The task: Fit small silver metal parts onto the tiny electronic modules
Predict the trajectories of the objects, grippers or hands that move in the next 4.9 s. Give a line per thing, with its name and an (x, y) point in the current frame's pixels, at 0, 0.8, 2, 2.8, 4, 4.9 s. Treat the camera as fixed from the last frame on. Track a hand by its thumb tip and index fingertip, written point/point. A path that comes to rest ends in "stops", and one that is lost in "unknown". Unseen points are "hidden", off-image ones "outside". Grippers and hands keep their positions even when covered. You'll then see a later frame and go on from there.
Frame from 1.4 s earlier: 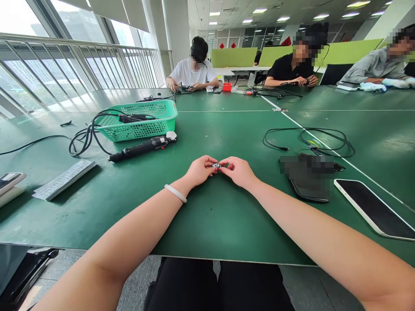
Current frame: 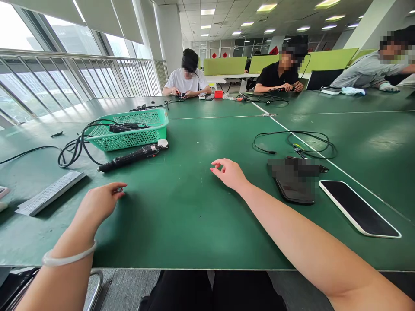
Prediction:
tiny electronic module: hidden (124, 198) hidden (211, 174) (209, 172) (209, 171)
left hand: (123, 190)/(124, 186) (133, 188)/(129, 184) (207, 171)/(210, 167) (216, 180)/(218, 167) (215, 178)/(215, 165) (214, 176)/(216, 165)
right hand: (211, 168)/(212, 166) (214, 169)/(211, 167) (217, 172)/(214, 175) (211, 170)/(213, 171) stops

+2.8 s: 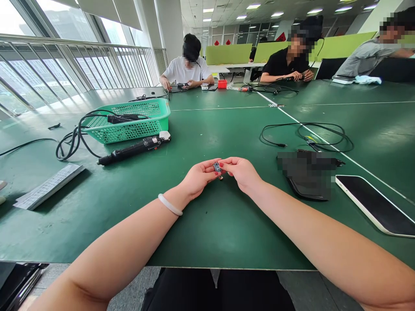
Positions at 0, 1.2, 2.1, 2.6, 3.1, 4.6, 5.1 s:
tiny electronic module: (217, 168) (215, 165) (215, 165) (215, 164) (214, 164) (207, 164) (209, 165)
left hand: (223, 173)/(225, 160) (222, 172)/(222, 158) (220, 170)/(223, 158) (221, 171)/(220, 155) (218, 170)/(220, 156) (213, 168)/(214, 158) (212, 166)/(209, 162)
right hand: (217, 163)/(219, 164) (221, 161)/(221, 166) (217, 163)/(220, 164) (218, 162)/(216, 163) (218, 163)/(216, 164) (221, 170)/(220, 170) (226, 170)/(222, 174)

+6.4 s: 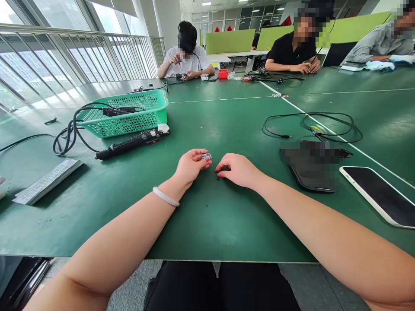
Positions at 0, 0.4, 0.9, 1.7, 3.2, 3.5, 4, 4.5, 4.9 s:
tiny electronic module: (206, 156) (211, 160) (211, 160) (214, 163) (215, 164) (215, 164) (211, 158) (210, 158) (214, 160)
tiny black piece: (219, 179) (219, 179) (219, 179) (219, 179) (219, 179) (219, 179) (219, 179) (218, 166) (217, 156)
left hand: (210, 160)/(208, 153) (215, 165)/(212, 158) (214, 165)/(211, 159) (220, 168)/(214, 161) (220, 171)/(216, 164) (220, 170)/(215, 164) (216, 160)/(211, 159) (214, 159)/(210, 159) (218, 161)/(215, 160)
right hand: (219, 172)/(217, 173) (222, 167)/(220, 172) (217, 169)/(219, 175) (221, 159)/(220, 163) (224, 159)/(220, 164) (220, 159)/(216, 164) (221, 161)/(215, 161) (221, 173)/(218, 179) (224, 155)/(218, 157)

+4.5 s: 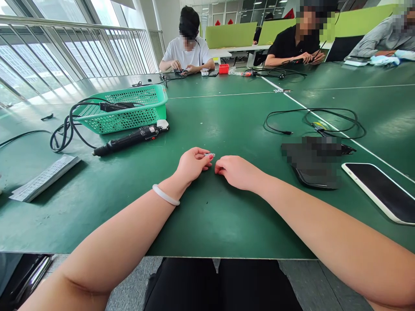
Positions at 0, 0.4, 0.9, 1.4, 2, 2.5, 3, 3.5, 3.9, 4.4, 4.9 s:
small silver metal bracket: (223, 168) (223, 168) (223, 168) (223, 168) (223, 168) (219, 170) (220, 167) (218, 158) (212, 157) stops
tiny black piece: (218, 163) (217, 152) hidden hidden hidden hidden hidden hidden hidden hidden hidden
left hand: (214, 155)/(211, 155) (219, 157)/(215, 156) (220, 155)/(215, 154) (223, 159)/(217, 155) (210, 161)/(212, 157) (209, 163)/(213, 158) (209, 163)/(213, 158) (214, 164)/(215, 159) (219, 161)/(217, 157) (220, 162)/(218, 157) (222, 163)/(219, 158)
right hand: (222, 170)/(218, 176) (225, 151)/(218, 153) (221, 154)/(215, 155) (218, 158)/(215, 150) (227, 167)/(225, 171) (223, 169)/(218, 172) (223, 164)/(222, 166) (221, 157)/(221, 161) (220, 154)/(213, 157) (218, 156)/(215, 158) (218, 157)/(217, 160)

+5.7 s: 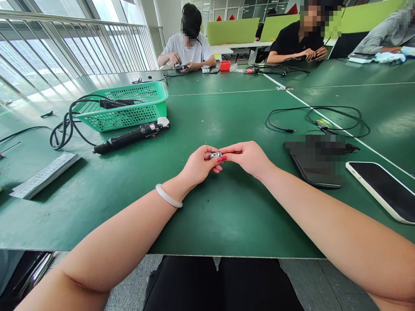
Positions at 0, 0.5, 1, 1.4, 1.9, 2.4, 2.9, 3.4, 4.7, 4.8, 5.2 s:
tiny electronic module: (215, 155) (216, 156) (213, 153) (217, 154) (217, 156) (217, 156) (218, 155) (218, 155) (216, 153) (216, 153) (198, 154)
left hand: (222, 158)/(219, 155) (221, 159)/(218, 156) (217, 156)/(216, 153) (216, 149)/(219, 154) (215, 155)/(218, 155) (215, 155)/(218, 154) (214, 154)/(217, 151) (214, 153)/(217, 148) (215, 158)/(218, 150) (215, 157)/(217, 149) (217, 149)/(220, 150)

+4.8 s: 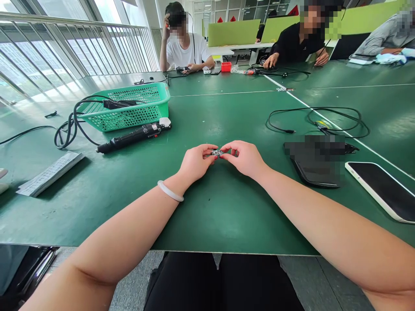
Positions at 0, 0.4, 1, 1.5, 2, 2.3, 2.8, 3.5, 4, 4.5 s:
tiny electronic module: (217, 153) (200, 154) (173, 155) (123, 184) (126, 183) (125, 182) (126, 182) (132, 175) (220, 149) hidden
left hand: (216, 157)/(219, 149) (218, 148)/(221, 150) (177, 159)/(180, 155) (124, 185)/(128, 180) (126, 184)/(129, 178) (126, 183)/(128, 175) (124, 184)/(127, 179) (141, 174)/(140, 172) (224, 148)/(225, 147) (219, 145)/(220, 142)

